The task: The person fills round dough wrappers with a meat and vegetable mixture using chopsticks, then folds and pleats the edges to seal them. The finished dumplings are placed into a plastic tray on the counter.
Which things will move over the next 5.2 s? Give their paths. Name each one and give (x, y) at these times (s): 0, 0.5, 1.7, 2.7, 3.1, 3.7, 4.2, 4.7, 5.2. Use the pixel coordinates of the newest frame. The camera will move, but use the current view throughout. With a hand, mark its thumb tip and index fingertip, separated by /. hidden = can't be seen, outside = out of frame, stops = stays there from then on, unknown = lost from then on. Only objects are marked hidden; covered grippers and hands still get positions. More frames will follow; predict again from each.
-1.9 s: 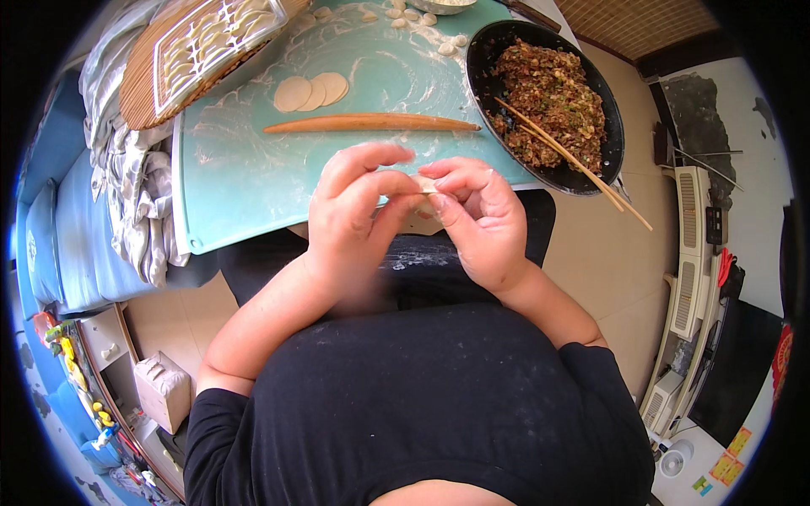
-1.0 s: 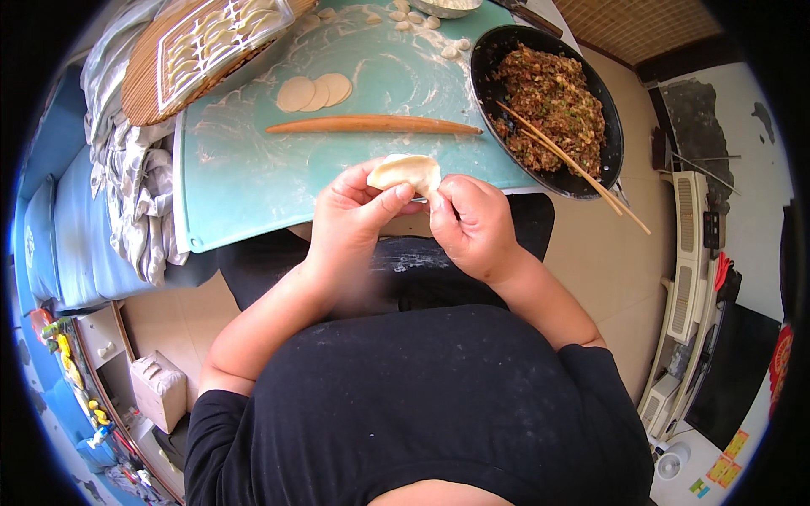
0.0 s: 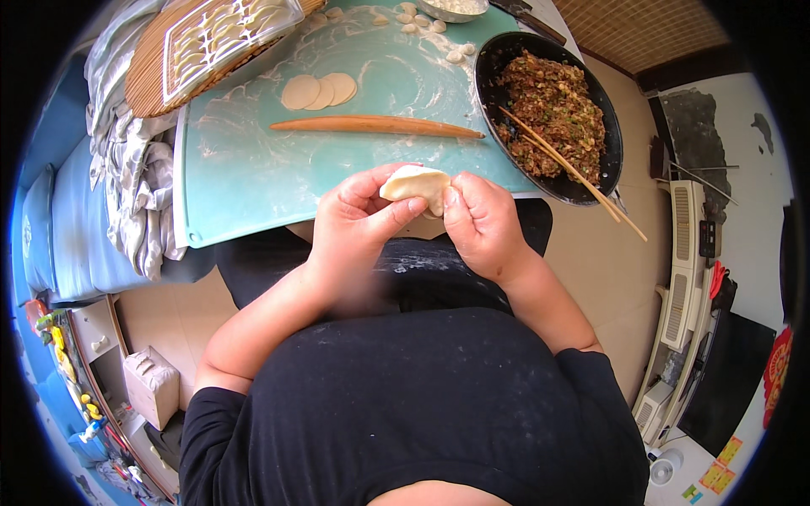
folded dumpling: (416, 185) (416, 187) (410, 206) (367, 151) outside outside outside stops
left hand: (418, 203)/(420, 168) (414, 200)/(419, 164) (402, 202)/(414, 178) (352, 155)/(362, 126) outside (254, 4)/outside (306, 70)/(309, 65) (295, 91)/(291, 87) (277, 85)/(282, 79)
right hand: (444, 191)/(449, 209) (446, 199)/(453, 212) (427, 204)/(446, 214) (446, 170)/(449, 186) (444, 176)/(450, 185) (441, 181)/(451, 186) (439, 181)/(448, 186) (550, 226)/(542, 241) (622, 202)/(623, 198)

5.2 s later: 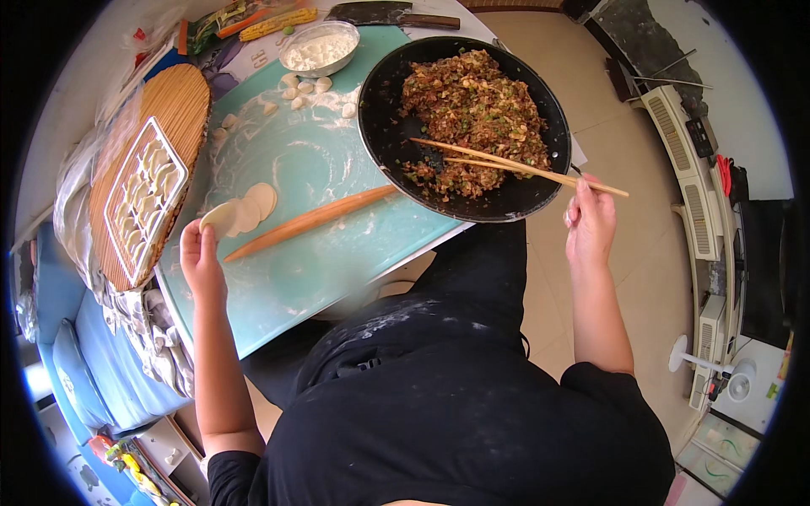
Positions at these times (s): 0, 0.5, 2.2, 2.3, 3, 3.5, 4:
round dough wrapper: (218, 220) (313, 238) (388, 218) (386, 218) (378, 207) (385, 206) (400, 214)
pair of wooden chopsticks: (521, 168) (531, 114) (532, 188) (531, 186) (456, 283) (526, 202) (570, 186)
left hand: (207, 229)/(209, 220) (292, 232)/(308, 212) (370, 205)/(391, 196) (370, 205)/(391, 196) (345, 197)/(377, 183) (346, 193)/(389, 179) (363, 186)/(414, 185)
right hand: (579, 180)/(581, 171) (500, 96)/(491, 112) (553, 170)/(528, 172) (554, 170)/(528, 172) (459, 304)/(449, 289) (621, 197)/(586, 189) (641, 172)/(615, 169)

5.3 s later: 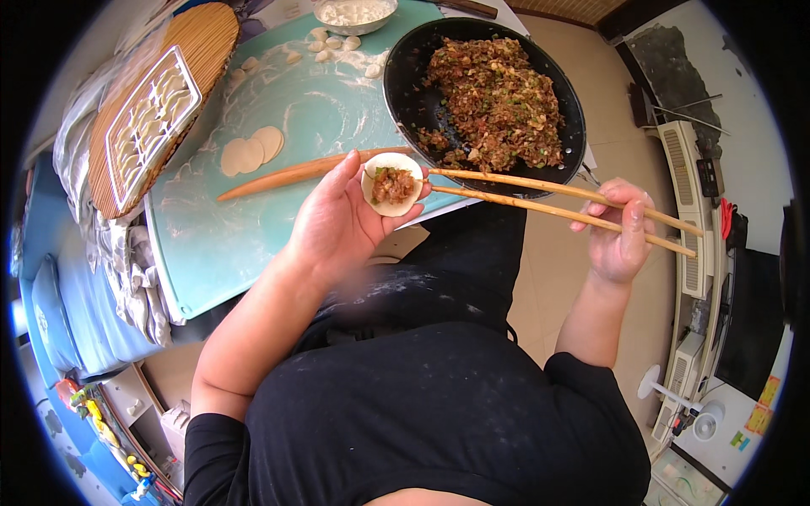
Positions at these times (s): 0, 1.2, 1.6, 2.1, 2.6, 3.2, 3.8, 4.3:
round dough wrapper: (391, 183) (401, 225) (392, 241) (370, 241) (344, 228) (336, 225) (330, 232) (332, 232)
pair of wooden chopsticks: (566, 204) (542, 201) (519, 192) (484, 184) (470, 161) (459, 168) (463, 166) (452, 172)
left hand: (355, 148)/(410, 158) (360, 178)/(419, 198) (357, 192)/(418, 219) (333, 197)/(391, 216) (295, 193)/(359, 193) (284, 195)/(348, 192) (286, 205)/(343, 198) (280, 203)/(343, 199)
right hand: (642, 205)/(611, 195) (627, 168)/(598, 176) (595, 132)/(564, 150) (558, 129)/(527, 145) (548, 121)/(522, 130) (534, 121)/(507, 131) (546, 108)/(518, 124) (546, 127)/(507, 138)

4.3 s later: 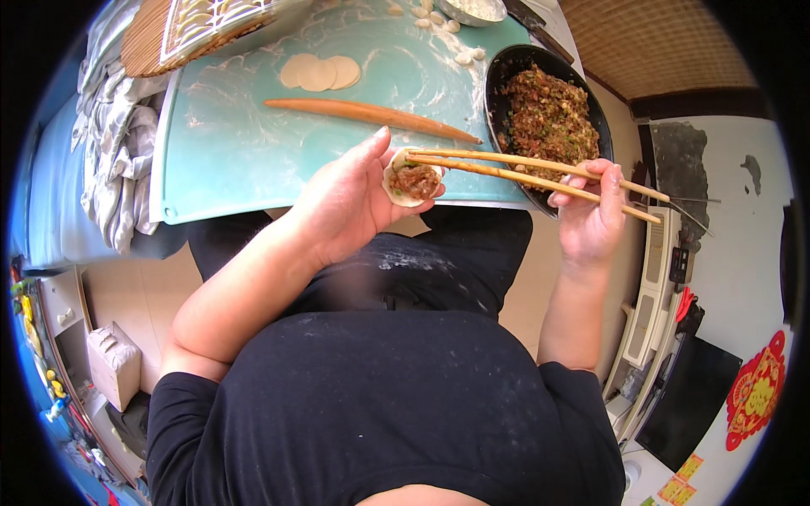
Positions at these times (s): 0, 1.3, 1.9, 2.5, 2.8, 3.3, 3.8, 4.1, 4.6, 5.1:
round dough wrapper: (413, 177) (419, 184) (410, 177) (416, 186) (422, 205) (426, 220) (426, 213) (418, 202) (409, 184) (395, 169)
pair of wooden chopsticks: (537, 172) (552, 193) (534, 185) (538, 184) (559, 176) (543, 164) (540, 165) (537, 160) (523, 154) (574, 159)
left hand: (379, 126)/(431, 152) (384, 126)/(446, 160) (374, 128)/(431, 154) (382, 130)/(439, 164) (393, 136)/(452, 184) (404, 147)/(457, 202) (406, 147)/(457, 197) (392, 139)/(445, 183) (378, 130)/(431, 163) (373, 134)/(412, 146)
right hand: (620, 172)/(593, 167) (632, 177)/(609, 180) (612, 173)/(582, 172) (615, 160)/(587, 163) (630, 138)/(608, 148) (612, 111)/(589, 123) (609, 119)/(587, 130) (607, 124)/(583, 131) (598, 135)/(576, 136) (631, 181)/(614, 173)

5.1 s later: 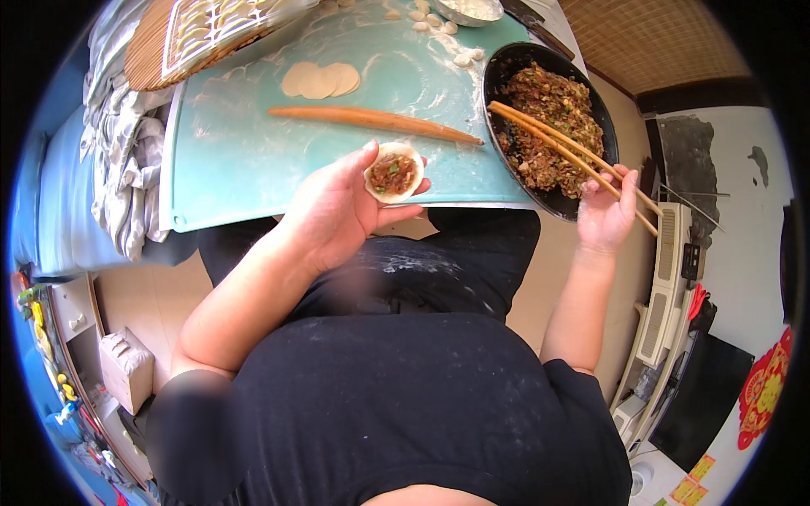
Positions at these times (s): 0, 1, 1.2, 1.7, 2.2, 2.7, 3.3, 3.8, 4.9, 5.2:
round dough wrapper: (394, 173) (419, 197) (411, 200) (415, 203) (412, 218) (417, 222) (422, 211) (429, 215) (416, 191) (421, 183)
pair of wooden chopsticks: (576, 156) (570, 193) stops
left hand: (370, 139)/(410, 150) (406, 161)/(442, 180) (399, 169)/(431, 181) (416, 194)/(429, 181) (434, 237)/(442, 192) (433, 244)/(446, 177) (424, 236)/(431, 186) (429, 243)/(437, 187) (421, 215)/(418, 164) (425, 205)/(420, 157)
right hand: (635, 175)/(617, 168) (450, 239)/(452, 224) (432, 228)/(424, 221) (426, 223)/(430, 217) (443, 223)/(450, 210) (445, 233)/(445, 219) (459, 226)/(468, 196) (469, 225)/(470, 210) (557, 147)/(564, 154) (562, 164)/(582, 134)

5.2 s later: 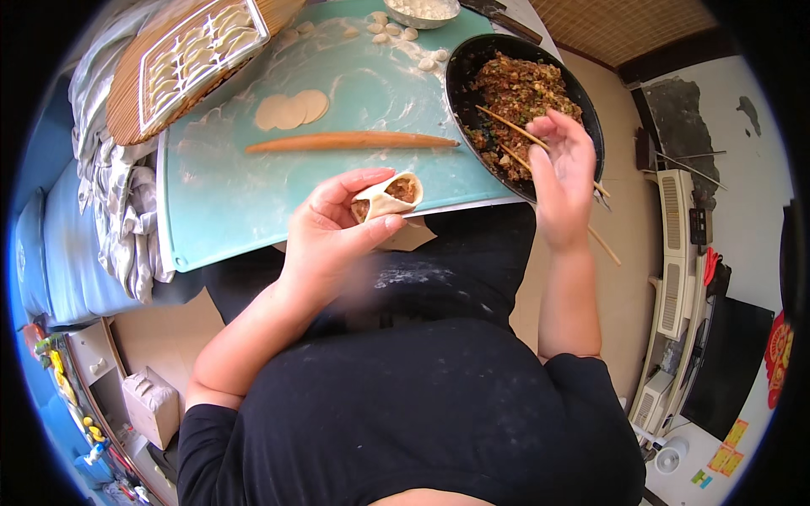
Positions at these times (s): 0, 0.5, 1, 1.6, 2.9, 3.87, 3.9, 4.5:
round dough wrapper: (387, 199) (396, 209) (393, 215) (397, 215) (388, 208) (379, 210) (379, 210) (386, 216)
left hand: (394, 220)/(383, 173) (411, 232)/(405, 176) (409, 230)/(405, 183) (408, 234)/(406, 188) (400, 232)/(399, 180) (398, 227)/(391, 178) (398, 228)/(391, 179) (400, 232)/(382, 168)
right hand: (531, 152)/(548, 117) (469, 289)/(461, 220) (427, 287)/(417, 256) (511, 223)/(514, 206) (438, 225)/(447, 207) (413, 221)/(421, 208) (413, 221)/(423, 211) (403, 228)/(406, 187)

